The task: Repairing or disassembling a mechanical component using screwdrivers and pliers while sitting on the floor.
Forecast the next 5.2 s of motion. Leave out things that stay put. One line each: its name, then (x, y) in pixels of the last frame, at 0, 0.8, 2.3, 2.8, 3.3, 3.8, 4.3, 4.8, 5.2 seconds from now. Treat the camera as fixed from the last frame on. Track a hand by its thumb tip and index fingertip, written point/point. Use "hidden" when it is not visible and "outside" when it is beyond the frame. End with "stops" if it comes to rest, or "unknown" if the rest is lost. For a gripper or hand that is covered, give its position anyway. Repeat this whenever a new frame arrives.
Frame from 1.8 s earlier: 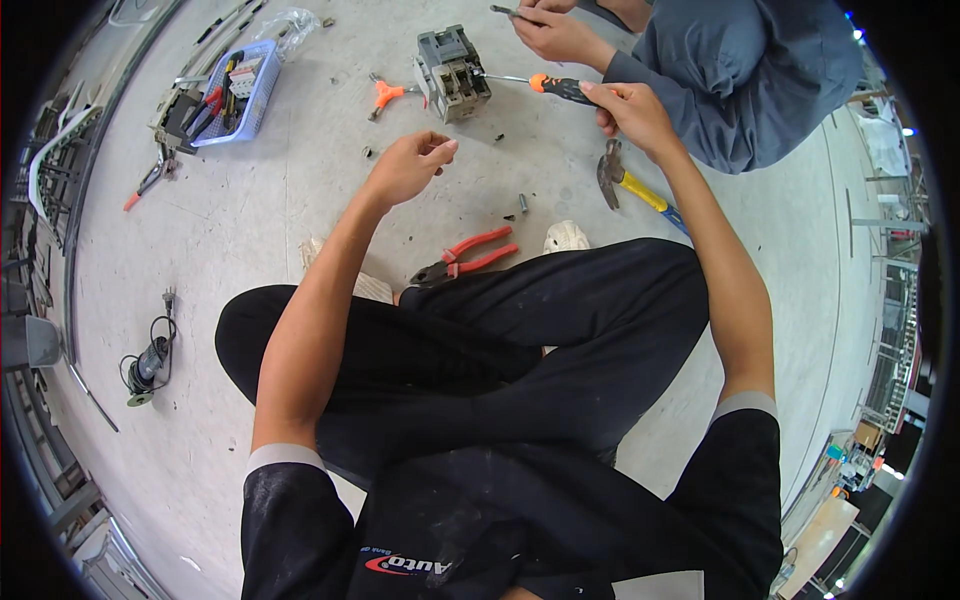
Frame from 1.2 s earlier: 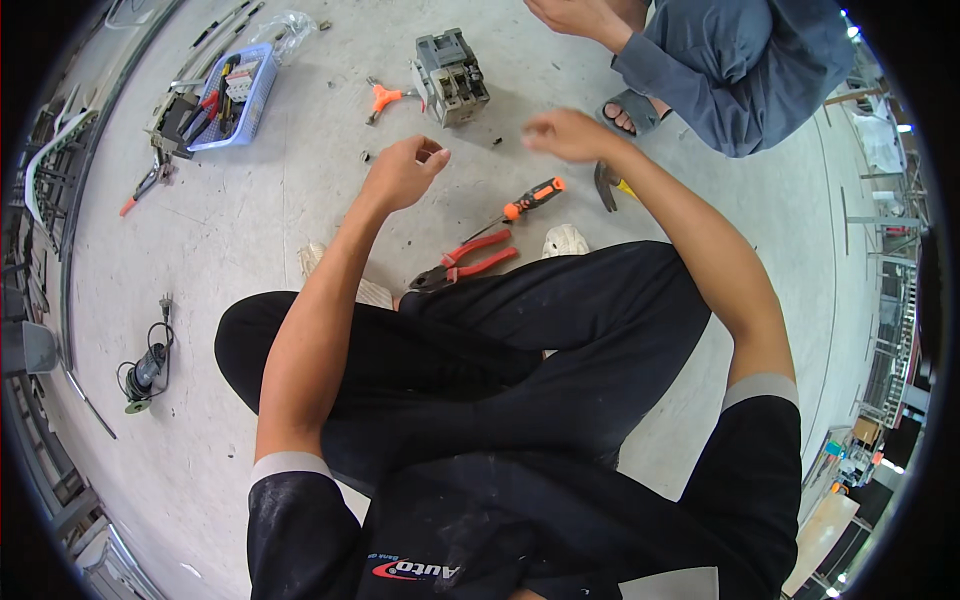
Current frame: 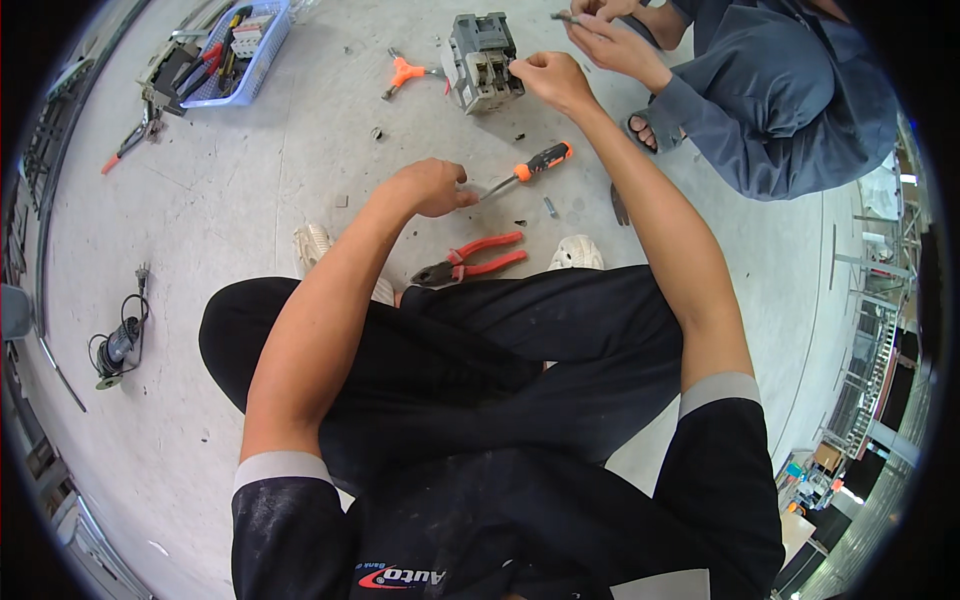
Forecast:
orange and black screwdriver handle: (543, 160) (543, 160) (594, 158) (585, 162) (494, 226) (494, 211) (605, 162) (523, 187) (553, 235)
double-ended metal screwdriver shaft: (497, 187) (497, 187) (513, 77) (498, 78) (431, 142) (428, 138) (526, 79) (436, 73) (435, 91)
small metal terminal screw: hidden hidden (453, 35) (449, 43) (382, 55) (375, 47) hidden hidden hidden
left hand: (474, 200)/(455, 183) (490, 182)/(473, 166) (432, 29)/(468, 25) (437, 41)/(470, 38) (373, 35)/(405, 35) (358, 36)/(394, 37) (436, 167)/(423, 164) (409, 33)/(464, 74) (389, 30)/(440, 90)
right hand: (512, 69)/(524, 77) (526, 81)/(530, 73) (592, 146)/(574, 152) (578, 153)/(563, 160) (482, 201)/(464, 213) (490, 217)/(483, 233) (590, 142)/(579, 155) (525, 138)/(484, 189) (552, 185)/(504, 249)

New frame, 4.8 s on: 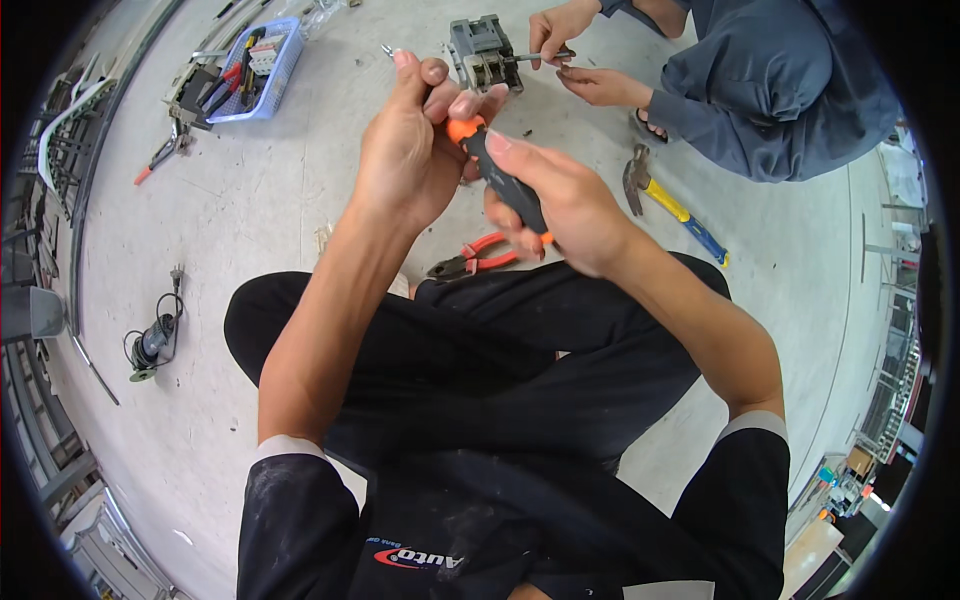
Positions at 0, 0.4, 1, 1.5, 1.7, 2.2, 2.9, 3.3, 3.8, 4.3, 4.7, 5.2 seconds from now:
orange and black screwdriver handle: (502, 178) (512, 213) (566, 368) (565, 444) (593, 392) (449, 357) (260, 312) (477, 362) (491, 385) (482, 378) (467, 377) (460, 384)
double-ended metal screwdriver shaft: (418, 84) (409, 101) (466, 333) (496, 451) (489, 385) (532, 301) (565, 348) (623, 308) (596, 327) (565, 336) (531, 355) (538, 367)
left hand: (392, 51)/(444, 81) (364, 54)/(410, 99) (514, 392)/(469, 394) (478, 462)/(450, 455) (444, 417)/(417, 394) (498, 358)/(472, 348) (311, 358)/(285, 346) (513, 401)/(492, 347) (522, 414)/(509, 399) (525, 395)/(490, 362) (508, 405)/(475, 383) (489, 411)/(463, 385)
right hand: (501, 134)/(472, 184) (521, 172)/(479, 234) (565, 396)/(575, 362) (584, 467)/(577, 424) (587, 407)/(597, 365) (574, 356)/(603, 326) (568, 360)/(586, 374) (649, 296)/(613, 287) (594, 342)/(567, 330) (548, 351)/(531, 349) (567, 343)/(574, 329) (559, 369)/(572, 356)

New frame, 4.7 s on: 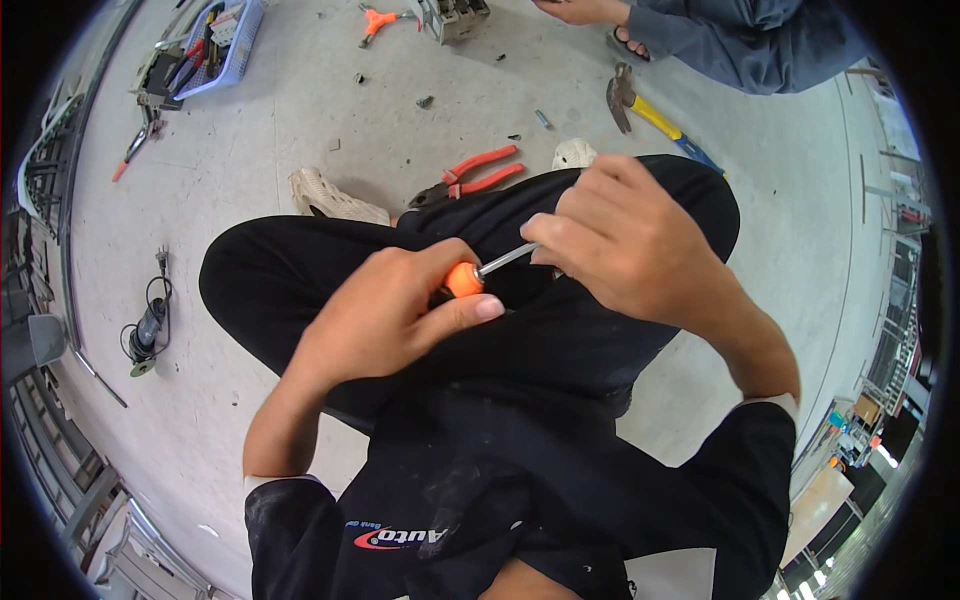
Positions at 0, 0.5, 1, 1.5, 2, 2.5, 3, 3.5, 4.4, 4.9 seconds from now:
orange and black screwdriver handle: (447, 285) (441, 295) (524, 189) (588, 145) (581, 135) (589, 128) (562, 113) (535, 109) (537, 80) (539, 74)
double-ended metal screwdriver shaft: (518, 253) (529, 271) (551, 74) (518, 75) (515, 68) (518, 60) (514, 49) (500, 32) (497, 24) (499, 21)
small metal terminal screw: (426, 102) (426, 102) (426, 102) (451, 66) (478, 32) (482, 22) (491, 16) (481, 1) outside outside
left hand: (497, 314)/(460, 296) (477, 324)/(446, 301) (534, 181)/(534, 183) (429, 95)/(404, 92) (461, 26)/(489, 34) (463, 12)/(492, 26) (484, 11)/(504, 27) (477, 10)/(497, 12) (473, 3)/(493, 4) (476, 1)/(495, 2)
right hand: (557, 235)/(562, 213) (552, 269)/(565, 250) (531, 182)/(513, 158) (574, 146)/(576, 136) (564, 140)/(574, 127) (570, 130)/(576, 120) (550, 111)/(558, 106) (515, 91)/(527, 104) (518, 69)/(529, 81) (519, 63)/(533, 75)

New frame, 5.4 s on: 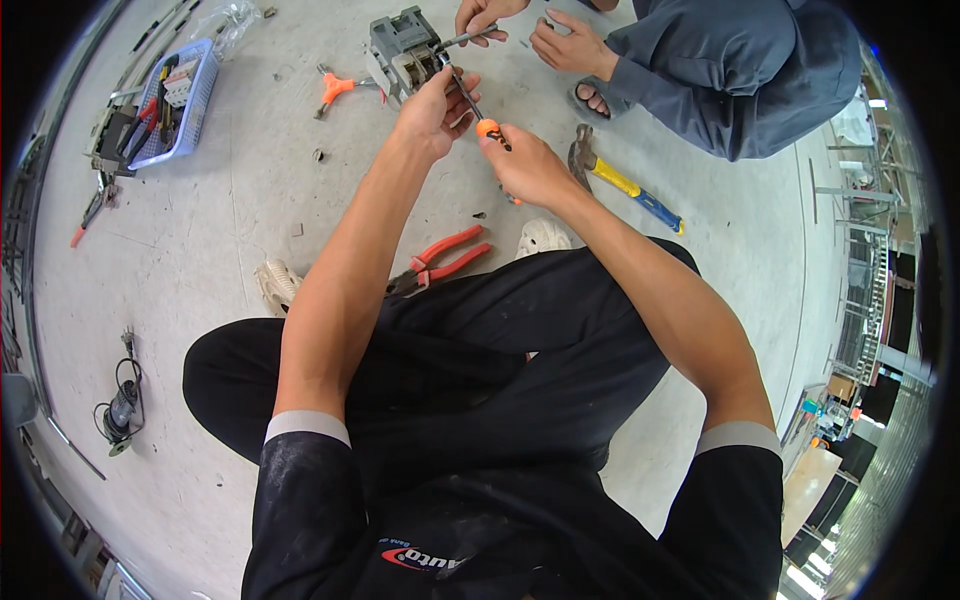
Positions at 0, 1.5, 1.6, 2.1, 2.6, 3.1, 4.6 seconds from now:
orange and black screwdriver handle: (502, 153) (497, 157) (496, 157) (492, 154) (491, 142) (503, 131) (489, 130)
left hand: (447, 70)/(463, 73) (446, 65)/(466, 75) (444, 64)/(465, 74) (453, 77)/(467, 105) (407, 225)/(388, 218) (400, 259)/(388, 227) (400, 260)/(385, 221)
right hand: (486, 141)/(497, 151) (480, 142)/(487, 153) (480, 140)/(487, 151) (474, 135)/(481, 147) (467, 141)/(475, 150) (478, 139)/(496, 137) (461, 130)/(488, 135)

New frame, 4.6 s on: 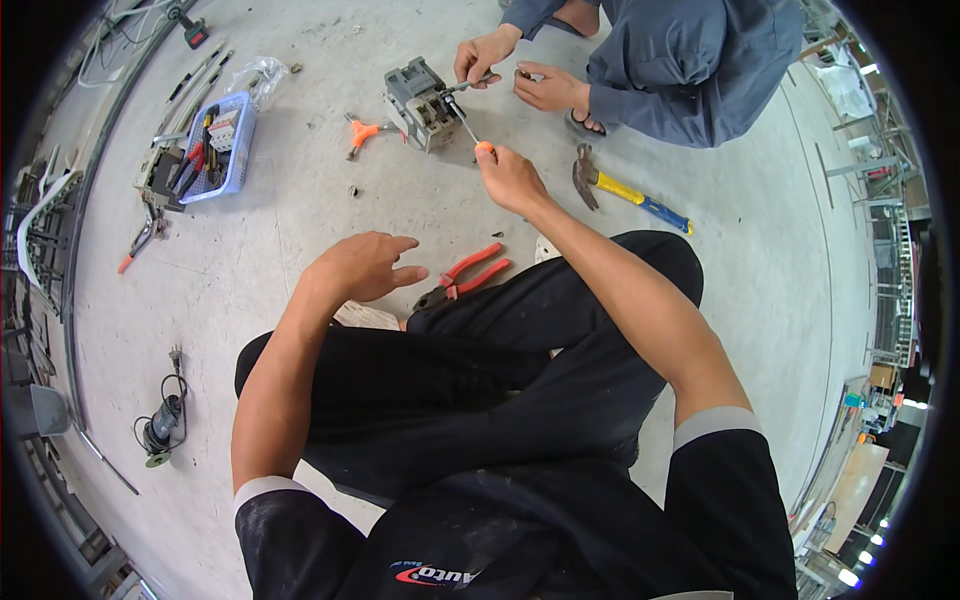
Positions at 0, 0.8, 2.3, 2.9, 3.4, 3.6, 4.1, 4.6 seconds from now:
orange and black screwdriver handle: (492, 160) (493, 152) (490, 156) (459, 195) (461, 193) (463, 191) (466, 186) (461, 177)
double-ended metal screwdriver shaft: (466, 126) (459, 120) (461, 123) (441, 136) stops
left hand: (423, 274)/(410, 245) (414, 275)/(402, 246) (414, 277)/(399, 251) (411, 270)/(397, 244) (413, 269)/(401, 242) (413, 269)/(399, 244) (463, 208)/(461, 226) (480, 208)/(473, 228)
right hand: (468, 163)/(493, 165) (475, 148)/(499, 150) (476, 160)/(495, 161) (435, 173)/(446, 194) (449, 153)/(443, 183) (453, 149)/(449, 185) (466, 142)/(445, 170) (441, 169)/(459, 186)

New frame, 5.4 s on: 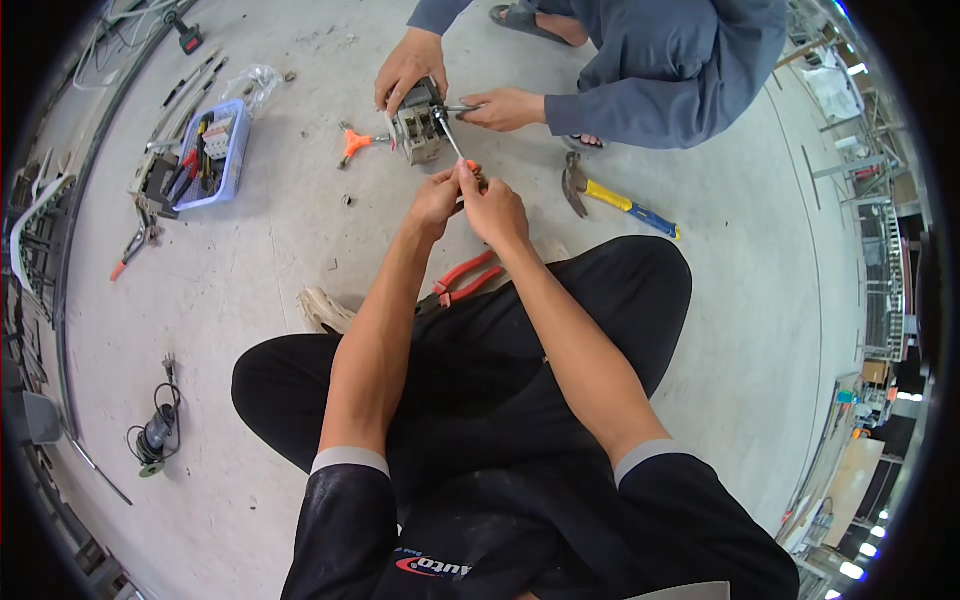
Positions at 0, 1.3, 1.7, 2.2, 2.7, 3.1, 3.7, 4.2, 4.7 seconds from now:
orange and black screwdriver handle: (475, 178) (471, 188) (461, 191) (466, 191) (457, 195) (462, 186) stops
left hand: (464, 158)/(478, 171) (472, 168)/(465, 182) (467, 169)/(453, 179) (462, 166)/(464, 180) (461, 172)/(464, 187) (451, 164)/(447, 180) (465, 164)/(452, 176) (470, 169)/(462, 183) (463, 172)/(458, 182)
right hand: (462, 165)/(461, 208) (466, 188)/(483, 194) (442, 199)/(461, 197) (459, 197)/(468, 202) (441, 206)/(446, 217) (451, 203)/(450, 218) (453, 197)/(459, 208) (459, 197)/(468, 206) (465, 188)/(468, 206)

